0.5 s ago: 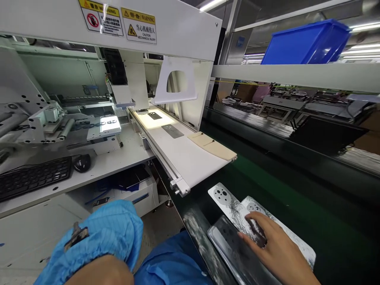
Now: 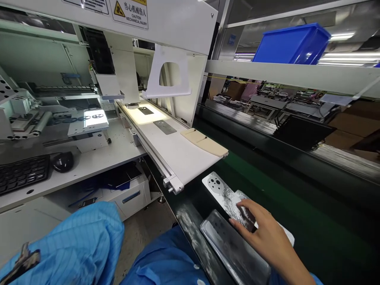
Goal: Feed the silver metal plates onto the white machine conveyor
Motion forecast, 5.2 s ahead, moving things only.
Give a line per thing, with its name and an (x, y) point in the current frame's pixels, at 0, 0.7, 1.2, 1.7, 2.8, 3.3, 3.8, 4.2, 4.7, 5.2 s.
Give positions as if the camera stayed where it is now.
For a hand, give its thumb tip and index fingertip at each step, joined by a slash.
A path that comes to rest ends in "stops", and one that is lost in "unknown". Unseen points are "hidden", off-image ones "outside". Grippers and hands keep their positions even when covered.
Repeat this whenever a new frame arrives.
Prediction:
silver metal plate: (228, 200) (188, 150) (185, 146) (186, 145) (175, 137) stops
bunch of silver metal plates: (233, 248) (233, 248) hidden hidden (233, 241) (234, 241) (239, 234) (213, 209) (206, 201) (206, 199)
clear plastic sleeve: (233, 248) (233, 248) hidden hidden (233, 241) (234, 241) (239, 234) (213, 209) (206, 199) (207, 198)
right hand: (232, 215)/(236, 205) (191, 159)/(195, 151) (177, 162)/(183, 151) (177, 159)/(184, 150) (240, 268)/(239, 237) (239, 269)/(241, 239) (254, 249)/(251, 252) (218, 203)/(211, 201) (223, 193)/(214, 196) (227, 194)/(216, 193)

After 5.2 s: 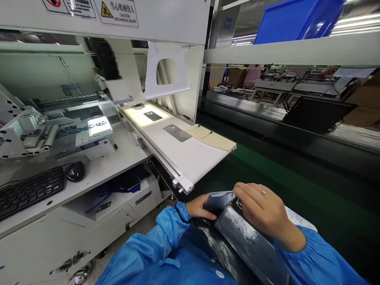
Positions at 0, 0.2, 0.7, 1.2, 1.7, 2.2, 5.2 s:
bunch of silver metal plates: (220, 201) (219, 201) (220, 198) (225, 197) (227, 194) (224, 192) (212, 193)
clear plastic sleeve: (221, 199) (220, 199) (221, 196) (226, 194) (230, 189) (229, 182) hidden
left hand: (219, 221)/(230, 201) (218, 221)/(229, 200) (220, 220)/(229, 197) (222, 215)/(228, 198) (221, 212)/(225, 196) (221, 201)/(225, 200) (223, 209)/(222, 198)
right hand: (242, 191)/(229, 191) (242, 189)/(229, 189) (244, 187)/(233, 188) (246, 183)/(237, 185) (248, 177)/(239, 181) (247, 173)/(242, 177) unknown

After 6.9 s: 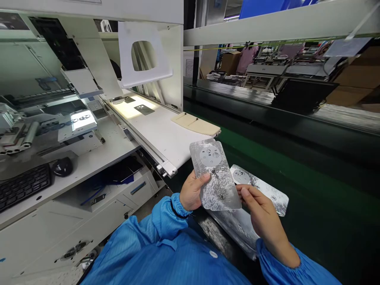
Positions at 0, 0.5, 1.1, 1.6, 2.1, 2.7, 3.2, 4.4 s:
silver metal plate: (218, 174) (213, 160) (166, 130) (161, 120) (162, 119) (163, 118) (163, 117) (159, 116)
bunch of silver metal plates: (213, 178) (202, 183) (193, 190) (192, 181) (193, 181) (194, 179) stops
left hand: (210, 173)/(209, 160) (200, 175)/(206, 171) (191, 176)/(198, 174) stops
right hand: (240, 188)/(233, 191) (230, 173)/(230, 180) (175, 146)/(178, 138) (163, 141)/(167, 132) (161, 140)/(168, 130) (162, 141)/(168, 130) (161, 140)/(168, 130) (165, 137)/(170, 128)

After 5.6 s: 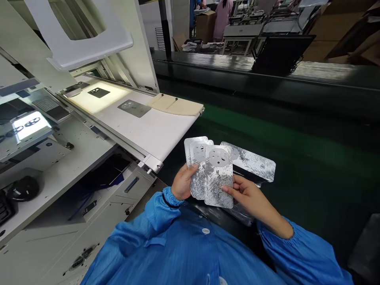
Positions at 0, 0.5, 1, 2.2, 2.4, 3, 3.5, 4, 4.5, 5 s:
silver metal plate: (219, 176) (230, 168) (224, 172) (234, 162) (256, 154) (252, 155) (250, 156) (230, 164) (226, 164) (159, 127)
bunch of silver metal plates: (198, 168) (203, 170) (200, 167) (204, 169) (203, 168) (205, 168) (205, 169) (205, 170) (203, 179) (191, 174)
left hand: (199, 164)/(201, 158) (204, 167)/(202, 155) (207, 168)/(205, 158) (199, 163)/(203, 160) (197, 163)/(200, 160) (204, 166)/(203, 158) (199, 162)/(202, 158) (206, 170)/(205, 159) (206, 179)/(200, 167) (188, 172)/(189, 162)
right hand: (220, 187)/(221, 184) (233, 178)/(231, 176) (230, 178)/(230, 179) (241, 170)/(242, 165) (257, 164)/(259, 158) (256, 165)/(257, 159) (255, 165)/(256, 158) (238, 173)/(237, 168) (237, 171)/(235, 171) (168, 121)/(172, 117)

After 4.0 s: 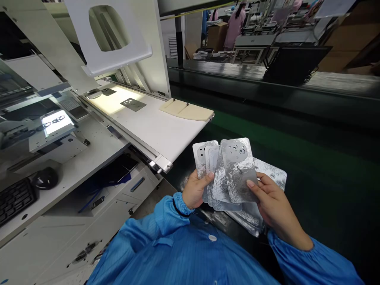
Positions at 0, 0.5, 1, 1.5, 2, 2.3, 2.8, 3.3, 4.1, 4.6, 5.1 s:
silver metal plate: (239, 169) (235, 169) (168, 129) (151, 124) (148, 113) (149, 110) (149, 109) (150, 109) (150, 109) (145, 107) (145, 107)
bunch of silver metal plates: (214, 174) (212, 183) (199, 178) (194, 178) (193, 173) (192, 171) (192, 171) (190, 171) (193, 171) (197, 172) (209, 176)
left hand: (216, 173)/(213, 163) (215, 182)/(208, 171) (196, 175)/(197, 165) (194, 171)/(195, 158) (195, 173)/(195, 160) (194, 172)/(197, 158) (194, 172)/(196, 159) (194, 171)/(196, 157) (194, 172)/(197, 159) (195, 173)/(197, 160) (205, 178)/(205, 165)
right hand: (247, 179)/(246, 175) (247, 177)/(244, 177) (181, 125)/(184, 122) (163, 146)/(165, 136) (150, 136)/(156, 125) (150, 132)/(155, 122) (150, 130)/(156, 121) (150, 131)/(156, 121) (151, 132)/(156, 121) (176, 134)/(177, 129) (217, 170)/(219, 171)

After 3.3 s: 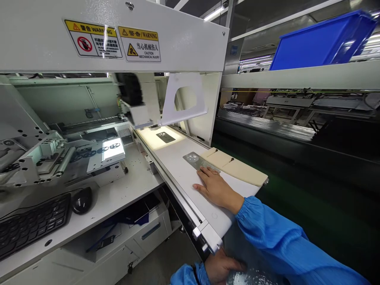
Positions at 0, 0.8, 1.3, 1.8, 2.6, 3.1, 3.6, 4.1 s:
bunch of silver metal plates: (245, 267) (246, 265) (252, 269) outside outside outside outside outside
left hand: (255, 273)/(252, 242) (252, 271)/(249, 243) (250, 271)/(248, 243) outside/(263, 260) outside/(290, 271) outside/(282, 267) outside/(285, 273) outside/(281, 267)
right hand: (193, 184)/(197, 172) (193, 184)/(197, 171) (228, 202)/(225, 192) outside/(291, 284) outside outside outside outside/(311, 257)

